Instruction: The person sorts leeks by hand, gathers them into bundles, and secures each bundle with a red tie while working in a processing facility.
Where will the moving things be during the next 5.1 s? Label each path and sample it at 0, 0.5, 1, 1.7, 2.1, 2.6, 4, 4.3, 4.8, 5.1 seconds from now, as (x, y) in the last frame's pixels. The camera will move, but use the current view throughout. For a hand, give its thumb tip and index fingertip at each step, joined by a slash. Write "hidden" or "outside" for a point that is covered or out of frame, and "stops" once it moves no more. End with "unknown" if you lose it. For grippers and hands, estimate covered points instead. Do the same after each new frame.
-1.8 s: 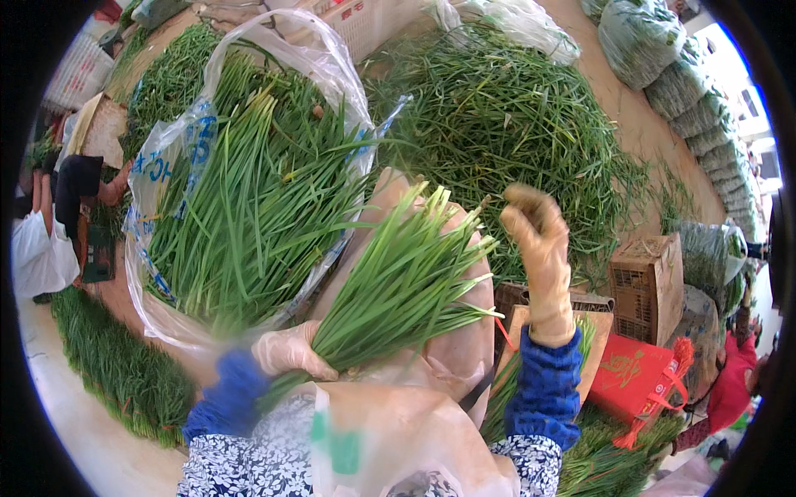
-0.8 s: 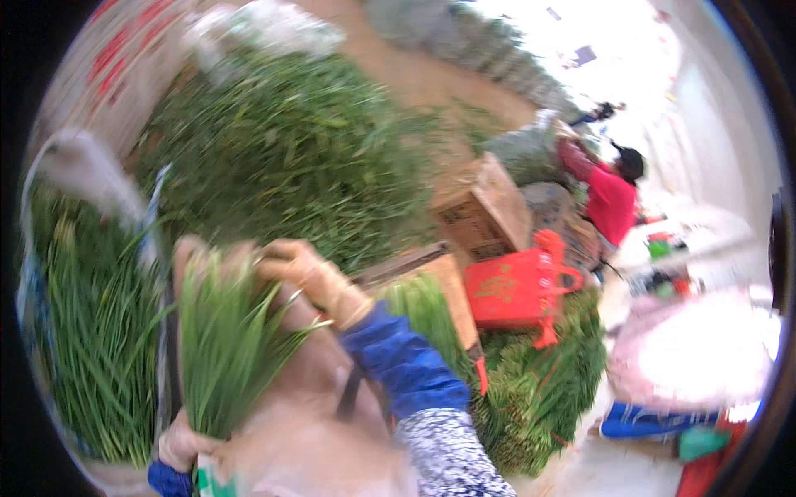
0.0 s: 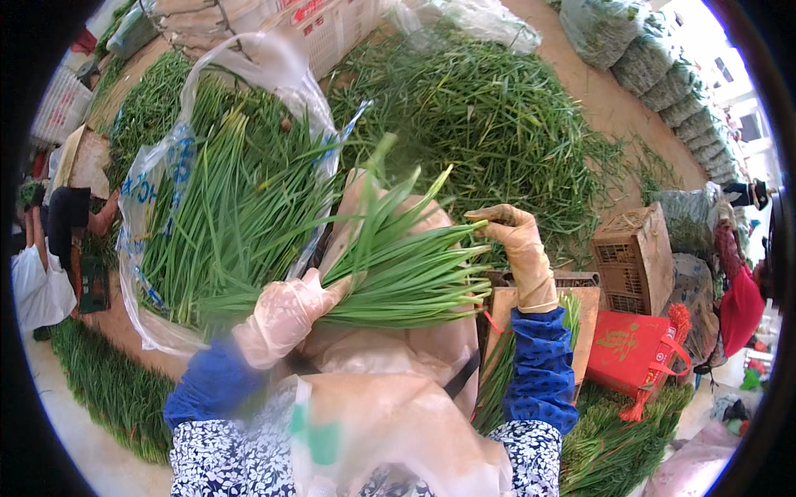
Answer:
bunch of green leeks: (392, 273) (390, 282) (391, 283) (409, 279) (397, 283) (397, 278) (392, 284) stops
left hand: (309, 303)/(356, 273) (321, 307)/(365, 284) (324, 307)/(370, 285) (327, 306)/(365, 287) (309, 305)/(355, 285) (325, 312)/(363, 282) (321, 312)/(355, 276) (326, 316)/(355, 279) (333, 321)/(358, 280) (342, 332)/(361, 281)
right hand: (487, 226)/(479, 211) (490, 198)/(477, 179) (466, 216)/(461, 200) (469, 242)/(483, 190) (438, 224)/(428, 194) (540, 224)/(550, 202) (479, 257)/(473, 251) (462, 246)/(458, 252) (476, 249)/(476, 251) (526, 209)/(531, 178)

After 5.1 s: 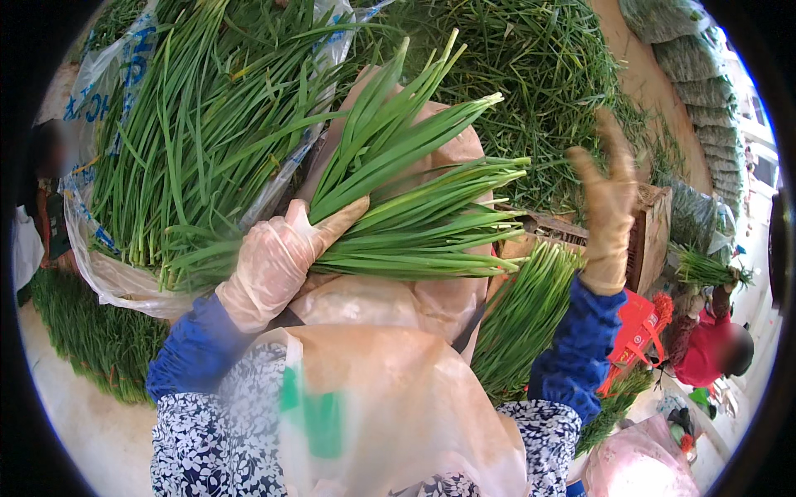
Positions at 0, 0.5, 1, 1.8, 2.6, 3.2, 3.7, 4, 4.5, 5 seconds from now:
bunch of green leeks: (396, 205) (391, 199) (395, 181) (409, 194) (396, 185) (384, 212) (376, 224) (380, 223) (399, 233) (398, 224)
left hand: (325, 263)/(357, 202) (292, 237)/(352, 196) (303, 228)/(347, 188) (295, 250)/(346, 184) (333, 292)/(364, 252) (309, 320)/(349, 274) (305, 317)/(344, 276) (312, 314)/(343, 287) (335, 331)/(379, 279) (325, 331)/(363, 275)
right hand: (574, 154)/(588, 123) (489, 165)/(482, 158) (506, 148)/(493, 130) (541, 185)/(560, 161) (562, 244)/(571, 223) (550, 193)/(534, 150) (472, 159)/(481, 141) (450, 171)/(453, 144) (563, 99)/(569, 98) (520, 101)/(510, 91)

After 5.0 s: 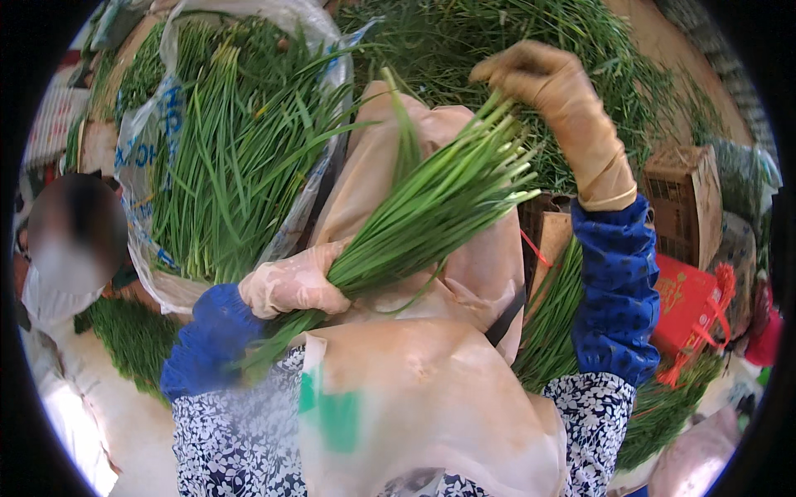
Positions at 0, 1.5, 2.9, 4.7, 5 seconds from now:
bunch of green leeks: (417, 214) (539, 49) (526, 134) (495, 196) (493, 197)
left hand: (353, 316)/(393, 266) (512, 80)/(512, 51) (493, 143)/(472, 56) (480, 116)/(510, 82) (489, 123)/(517, 89)
right hand: (506, 77)/(495, 70) (622, 114)/(546, 41) (521, 215)/(569, 151) (499, 80)/(499, 70) (492, 79)/(500, 70)

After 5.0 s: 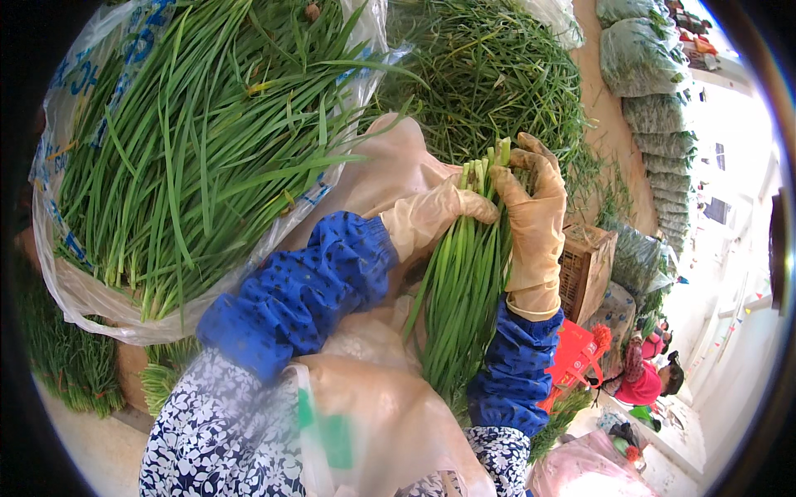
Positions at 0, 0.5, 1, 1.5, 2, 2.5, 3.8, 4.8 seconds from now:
bunch of green leeks: (466, 271) (464, 258) (453, 259) (463, 256) (476, 275) (465, 282) (455, 246) (481, 266)
left hand: (496, 217)/(518, 186) (487, 215)/(509, 177) (481, 221)/(498, 184) (480, 220)/(505, 177) (481, 229)/(519, 180) (495, 219)/(517, 202) (486, 209)/(498, 192) (532, 184)/(532, 162)
right hand: (501, 167)/(509, 160) (535, 173)/(538, 156) (475, 166)/(483, 160) (539, 172)/(531, 151) (729, 164)/(727, 148) (507, 158)/(474, 138) (411, 282)/(497, 229) (456, 295)/(491, 265)

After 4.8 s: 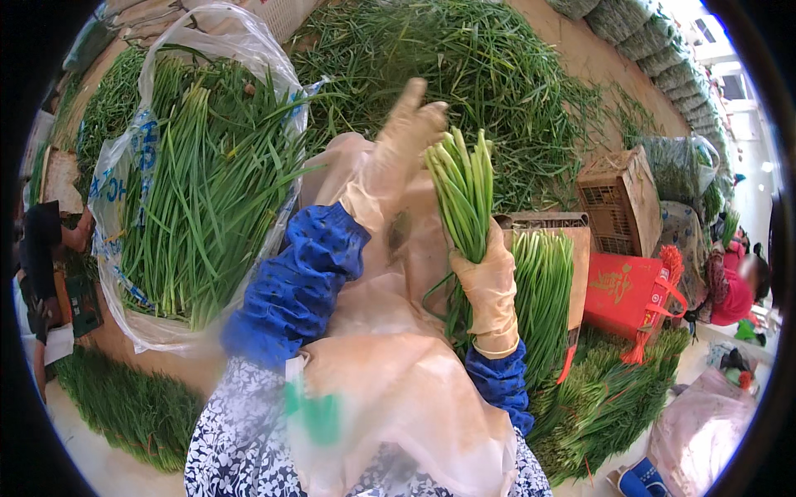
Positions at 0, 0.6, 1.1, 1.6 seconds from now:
bunch of green leeks: (469, 217) (440, 221) (471, 225) (621, 351)
left hand: (444, 118)/(448, 103) (447, 145)/(459, 129) (506, 132)/(521, 121) (592, 289)/(608, 274)
right hand: (455, 252)/(480, 213) (428, 257)/(473, 198) (437, 261)/(496, 209) (603, 368)/(622, 353)

